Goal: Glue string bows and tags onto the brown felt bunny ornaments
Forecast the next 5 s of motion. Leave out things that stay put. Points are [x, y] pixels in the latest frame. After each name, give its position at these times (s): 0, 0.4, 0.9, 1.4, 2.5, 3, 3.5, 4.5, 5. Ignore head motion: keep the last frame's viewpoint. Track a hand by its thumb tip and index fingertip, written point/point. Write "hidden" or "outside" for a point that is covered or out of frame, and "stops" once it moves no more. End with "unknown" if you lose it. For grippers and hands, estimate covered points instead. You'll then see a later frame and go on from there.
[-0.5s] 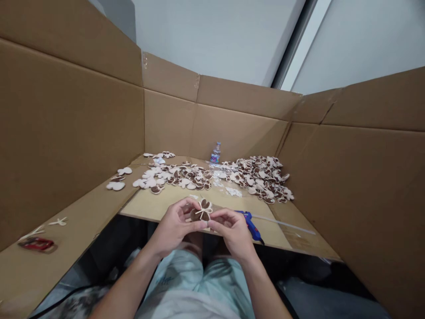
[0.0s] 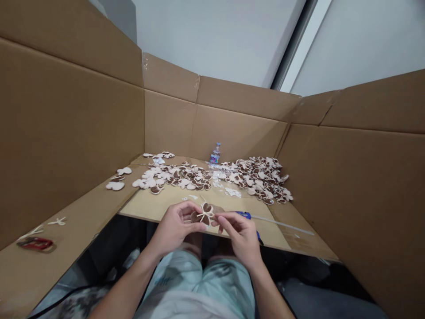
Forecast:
left hand: [208, 229]/[201, 214] [209, 233]/[202, 212] [211, 231]/[209, 213] [162, 183]/[164, 184] [229, 275]/[237, 275] [227, 287]/[238, 277] [225, 287]/[227, 292] [221, 288]/[221, 295] [223, 288]/[229, 302]
right hand: [219, 220]/[214, 217] [225, 226]/[223, 225] [218, 238]/[215, 237] [231, 231]/[229, 236] [234, 277]/[231, 266] [235, 280]/[230, 270] outside/[219, 310] outside/[221, 315] outside/[225, 308]

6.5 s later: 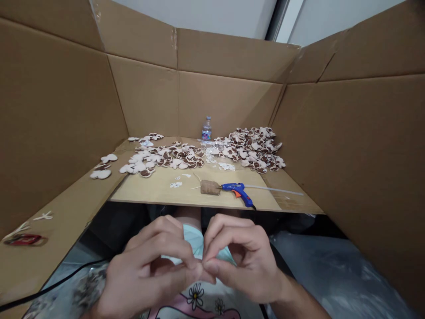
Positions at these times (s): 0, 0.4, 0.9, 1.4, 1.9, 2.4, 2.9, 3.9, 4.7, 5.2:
brown felt bunny ornament with bow: [147, 172] [147, 172] [147, 172] [147, 172] [147, 172] [143, 169] [163, 175] [196, 185] stops
blue hot glue gun: [238, 190] [238, 190] [238, 190] [238, 190] [238, 190] [239, 189] [240, 181] stops
left hand: [204, 263]/[196, 272] [207, 258]/[206, 251] [192, 225]/[205, 228] [136, 226]/[140, 226] [134, 192]/[139, 195] [150, 170]/[147, 174] [166, 179]/[165, 175] [199, 192]/[198, 189] stops
right hand: [204, 273]/[202, 268] [207, 247]/[205, 247] [214, 240]/[197, 228] [233, 200]/[230, 212] [251, 186]/[249, 195] [243, 198]/[239, 194] [243, 192]/[240, 187] [233, 199]/[236, 186] [238, 199]/[240, 185] [240, 199]/[241, 186]

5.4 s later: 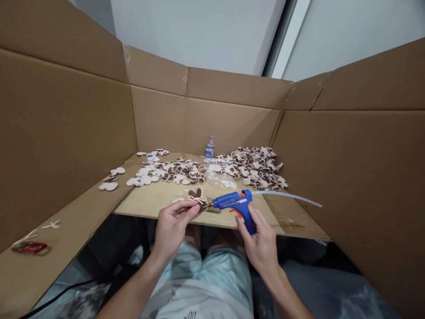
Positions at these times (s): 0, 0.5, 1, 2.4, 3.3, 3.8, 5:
brown felt bunny ornament with bow: [197, 199] [197, 199] [197, 199] [164, 187] [167, 189] [166, 189] [177, 191]
blue hot glue gun: [240, 201] [240, 201] [242, 201] [234, 208] stops
small white tag: hidden hidden hidden hidden hidden [183, 195] [189, 206]
left hand: [199, 207]/[198, 203] [199, 208]/[198, 204] [199, 207]/[198, 204] [165, 188]/[164, 182] [168, 189]/[167, 184] [167, 189]/[166, 184] [178, 200]/[180, 196]
right hand: [240, 218]/[242, 204] [240, 217]/[242, 204] [242, 217]/[244, 203] [183, 203]/[182, 198] [182, 196]/[181, 194] [185, 197]/[181, 196] [194, 207]/[199, 203]

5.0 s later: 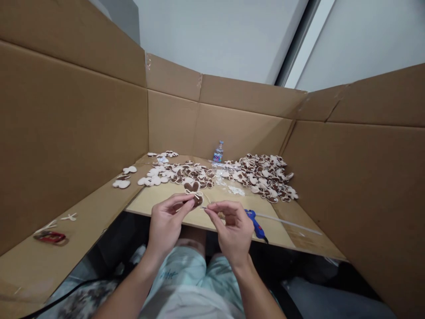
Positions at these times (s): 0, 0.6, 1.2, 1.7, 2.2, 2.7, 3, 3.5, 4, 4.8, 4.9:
brown felt bunny ornament with bow: [194, 193] [199, 196] [205, 202] [219, 232] [213, 218] [204, 208] [203, 204] [202, 202] [210, 208] hidden hidden
small white tag: [205, 209] [203, 207] [208, 213] [219, 244] [211, 228] [203, 217] [205, 215] [204, 211] [208, 218] hidden hidden
left hand: [194, 202]/[195, 198] [199, 206]/[202, 202] [208, 215]/[208, 209] [224, 244]/[223, 241] [216, 238]/[211, 224] [211, 222]/[201, 216] [207, 216]/[203, 213] [204, 210]/[204, 208] [207, 216]/[209, 212] [246, 225]/[251, 206] [242, 244]/[246, 234]
right hand: [209, 211]/[215, 207] [208, 210]/[211, 209] [209, 215]/[220, 204] [226, 233]/[222, 225] [244, 233]/[243, 236] [248, 226]/[245, 230] [248, 224]/[247, 227] [251, 222]/[245, 221] [241, 226]/[238, 227] [241, 243]/[241, 251] [237, 239]/[237, 244]

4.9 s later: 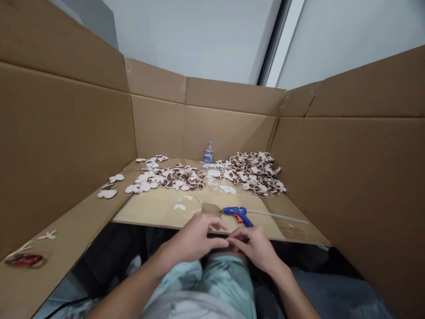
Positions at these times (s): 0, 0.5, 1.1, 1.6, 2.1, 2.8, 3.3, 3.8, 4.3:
left hand: [230, 244]/[233, 234] [221, 257]/[227, 260] [218, 264]/[218, 267] [219, 261]/[218, 266] [216, 265]/[217, 266] [214, 275]/[214, 276] [215, 283]/[216, 280] [218, 270]/[219, 271] [217, 269]/[216, 270]
right hand: [227, 240]/[227, 245] [219, 258]/[224, 258] [217, 261]/[223, 262] [217, 260]/[223, 262] [215, 264]/[222, 263] [215, 276]/[221, 266] [216, 285]/[220, 270] [217, 271]/[221, 264] [217, 269]/[221, 263]

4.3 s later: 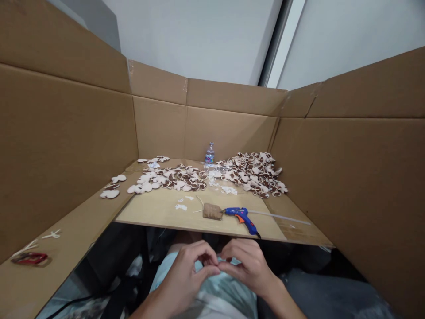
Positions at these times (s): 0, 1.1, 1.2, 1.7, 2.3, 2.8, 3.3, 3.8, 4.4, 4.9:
brown felt bunny ornament with bow: hidden hidden hidden hidden hidden hidden [172, 182] [181, 198] [198, 206] [200, 207]
left hand: [219, 268]/[218, 269] [207, 258]/[203, 259] [189, 245]/[187, 251] [146, 242]/[145, 251] [177, 197]/[177, 191] [184, 186]/[182, 182] [178, 181]/[176, 178] [181, 195]/[181, 191] [198, 209]/[187, 209] [202, 212]/[191, 212]
right hand: [219, 268]/[223, 263] [220, 261]/[217, 256] [225, 253]/[217, 247] [228, 246]/[223, 242] [247, 217]/[245, 219] [248, 219]/[249, 222] [244, 222]/[246, 218] [248, 219]/[246, 213] [235, 223]/[239, 208] [235, 223]/[236, 212]

